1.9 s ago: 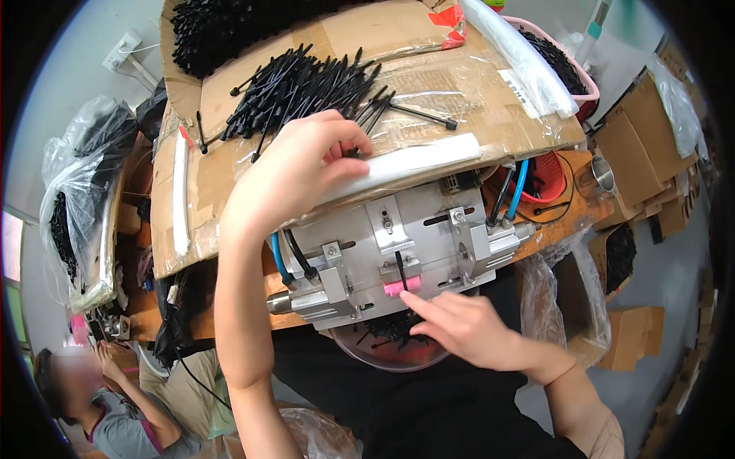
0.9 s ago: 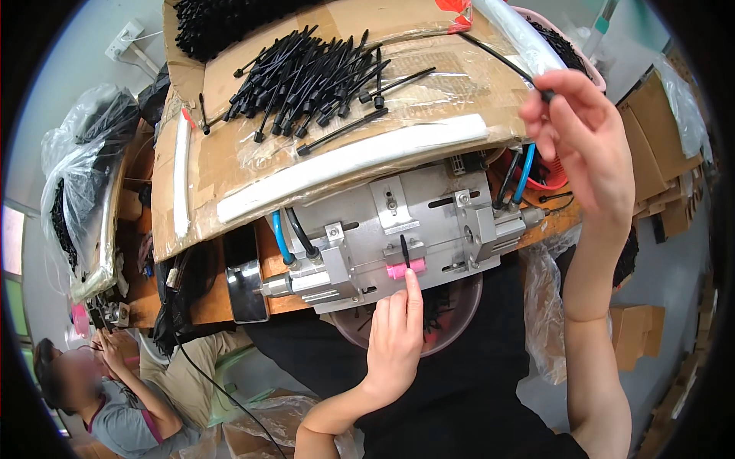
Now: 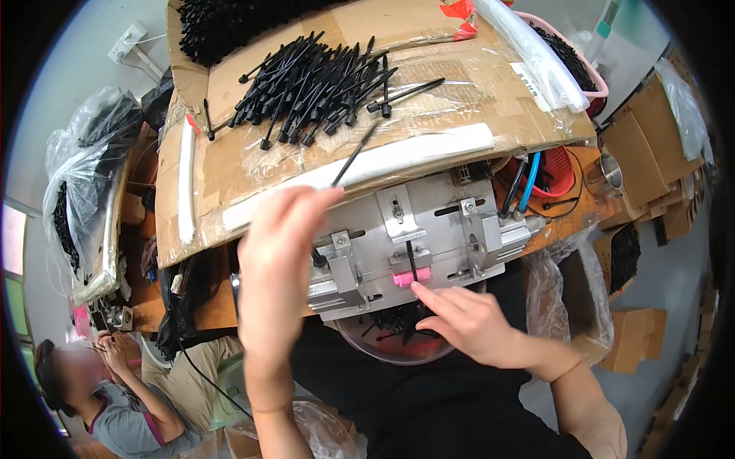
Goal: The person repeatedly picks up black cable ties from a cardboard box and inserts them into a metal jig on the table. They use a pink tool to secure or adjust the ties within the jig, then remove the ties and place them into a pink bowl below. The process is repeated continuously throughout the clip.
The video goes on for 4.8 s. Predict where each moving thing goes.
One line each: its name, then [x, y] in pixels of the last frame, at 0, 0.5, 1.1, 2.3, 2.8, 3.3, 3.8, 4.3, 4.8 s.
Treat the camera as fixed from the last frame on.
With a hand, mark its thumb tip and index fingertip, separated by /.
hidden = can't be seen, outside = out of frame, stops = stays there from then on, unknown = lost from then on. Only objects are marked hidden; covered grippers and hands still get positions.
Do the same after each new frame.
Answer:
black cable tie: [354, 157] [411, 266] hidden hidden hidden hidden hidden hidden hidden
black cable tie: [407, 93] [400, 79] [410, 274] hidden hidden hidden hidden hidden hidden
black cable tie: hidden hidden [365, 84] [412, 265] hidden hidden hidden hidden hidden
black cable tie: hidden hidden hidden [517, 111] [410, 275] hidden hidden hidden hidden
black cable tie: [386, 84] [386, 84] [386, 84] [386, 84] [386, 84] [384, 74] [504, 115] [433, 278] [391, 281]
black cable tie: hidden hidden hidden hidden [353, 97] [404, 259] [408, 268] [414, 289] hidden
left hand: [313, 229]/[330, 191] [424, 313]/[414, 267] [344, 97]/[350, 85] [416, 313]/[414, 268] [324, 130]/[339, 110] [396, 328]/[409, 289] [408, 322]/[412, 276] [404, 338]/[397, 289] [302, 287]/[291, 236]
right hand: [423, 322]/[414, 281] [399, 95]/[399, 83] [414, 316]/[413, 278] [510, 201]/[520, 166] [417, 316]/[414, 280] [368, 102]/[386, 87] [515, 141]/[506, 128] [433, 319]/[435, 281] [411, 297]/[397, 247]

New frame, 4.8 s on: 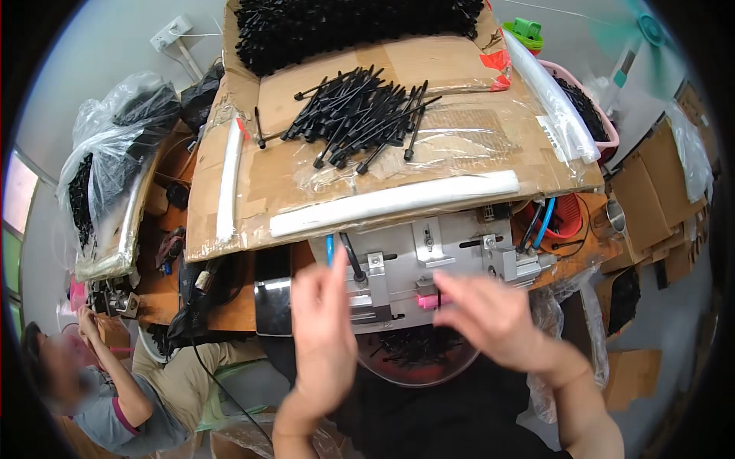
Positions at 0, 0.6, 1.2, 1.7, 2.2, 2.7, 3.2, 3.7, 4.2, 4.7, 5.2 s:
black cable tie: hidden [373, 147] [373, 237] [438, 289] hidden hidden hidden hidden hidden hidden hidden
black cable tie: hidden [472, 116] [463, 68] [589, 121] [506, 294] [570, 226] [518, 268] [434, 298] hidden hidden hidden
black cable tie: hidden hidden hidden hidden [411, 92] [383, 224] [432, 290] hidden hidden hidden hidden
black cable tie: hidden hidden hidden hidden hidden hidden hidden [419, 134] [379, 137] [428, 293] hidden
black cable tie: hidden [476, 139] [476, 139] [476, 139] [476, 139] [476, 139] [476, 139] [476, 139] [471, 140] [547, 127] [480, 286]
left hand: [341, 298]/[342, 248] [360, 177]/[364, 159] [381, 310]/[383, 253] [430, 339]/[441, 294] [397, 124]/[403, 116] [394, 303]/[396, 248] [437, 338]/[439, 294] [399, 161]/[409, 149] [349, 143]/[357, 141] [434, 346]/[438, 305] [426, 320]/[442, 271]
right hand: [440, 317]/[438, 270] [461, 142]/[459, 139] [443, 111]/[439, 98] [535, 161]/[533, 133] [468, 337]/[469, 321] [517, 287]/[520, 265] [494, 318]/[520, 262] [431, 342]/[437, 300] [472, 156]/[464, 147] [559, 172]/[547, 140] [468, 336]/[481, 296]

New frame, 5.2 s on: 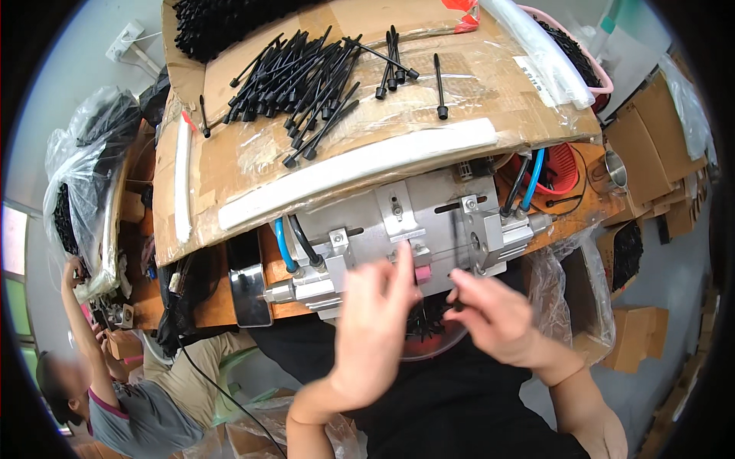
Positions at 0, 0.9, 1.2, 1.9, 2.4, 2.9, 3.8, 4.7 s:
black cable tie: [440, 86] [460, 93] [465, 234] [409, 275] hidden hidden hidden hidden
black cable tie: [322, 132] [415, 263] hidden hidden hidden hidden hidden hidden
black cable tie: hidden [329, 133] [329, 133] [363, 213] [414, 264] hidden hidden hidden
black cable tie: hidden hidden hidden [329, 172] [377, 238] [381, 239] [415, 294] hidden
black cable tie: [386, 59] [386, 59] [386, 59] [386, 59] [505, 74] [413, 269] hidden hidden
black cable tie: hidden hidden hidden [389, 63] [389, 63] [389, 63] [368, 6] [412, 269]
left hand: [401, 298]/[408, 244] [425, 313]/[422, 270] [395, 288]/[394, 245] [374, 289]/[374, 239] [419, 316]/[418, 272] [387, 250]/[379, 238] [408, 331]/[405, 305] [376, 318]/[352, 269]
right hand: [449, 312]/[454, 270] [460, 101]/[436, 85] [456, 296]/[460, 255] [423, 164]/[427, 123] [495, 136]/[493, 110] [415, 314]/[414, 275] [382, 16]/[360, 16] [422, 314]/[415, 277]

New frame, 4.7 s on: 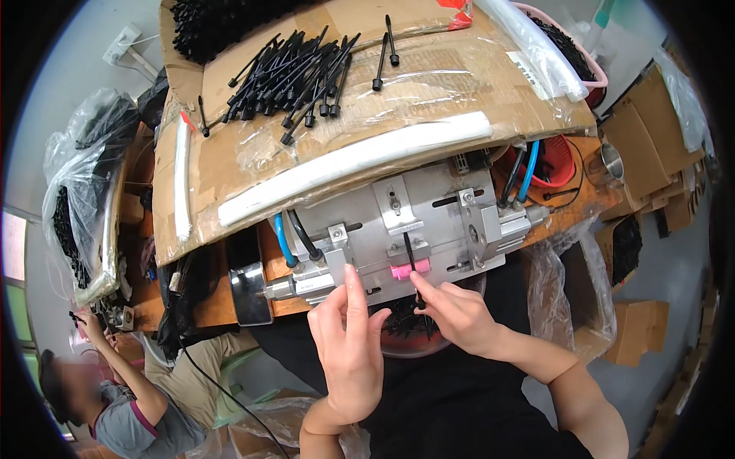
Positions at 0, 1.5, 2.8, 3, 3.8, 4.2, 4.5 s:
black cable tie: [390, 40] [501, 129] hidden hidden hidden hidden hidden
black cable tie: hidden hidden [406, 260] [421, 274] hidden hidden hidden
black cable tie: hidden [366, 88] [454, 169] [432, 269] hidden hidden hidden
left hand: [376, 314]/[352, 264] [423, 308]/[414, 264] [421, 307]/[418, 258] [343, 160]/[337, 120] [416, 315]/[419, 269] [402, 308]/[410, 257] [265, 109]/[277, 81]
right hand: [423, 310]/[415, 272] [490, 236]/[497, 199] [459, 252]/[453, 219] [436, 313]/[435, 279] [472, 287]/[485, 233] [453, 259]/[455, 210] [351, 88]/[340, 87]

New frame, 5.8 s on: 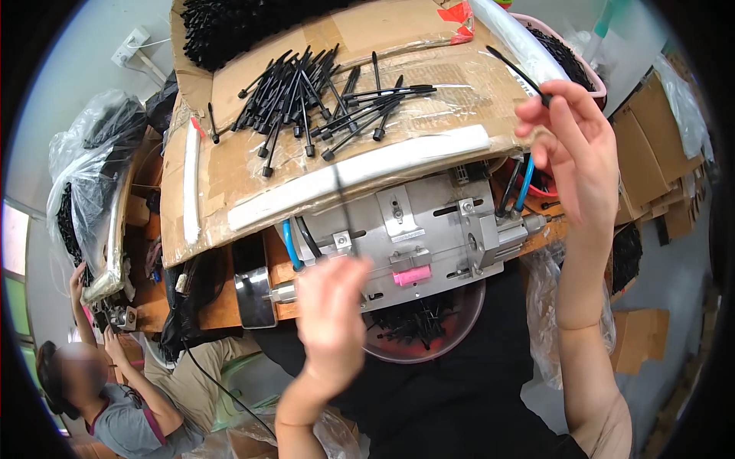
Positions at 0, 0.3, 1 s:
black cable tie: [345, 212] [411, 267] hidden
black cable tie: [518, 73] [550, 115] [413, 274]
left hand: [350, 284]/[362, 260] [411, 319]/[414, 273] [327, 160]/[334, 147]
right hand: [557, 103]/[535, 84] [581, 158]/[566, 130] [422, 315]/[414, 279]

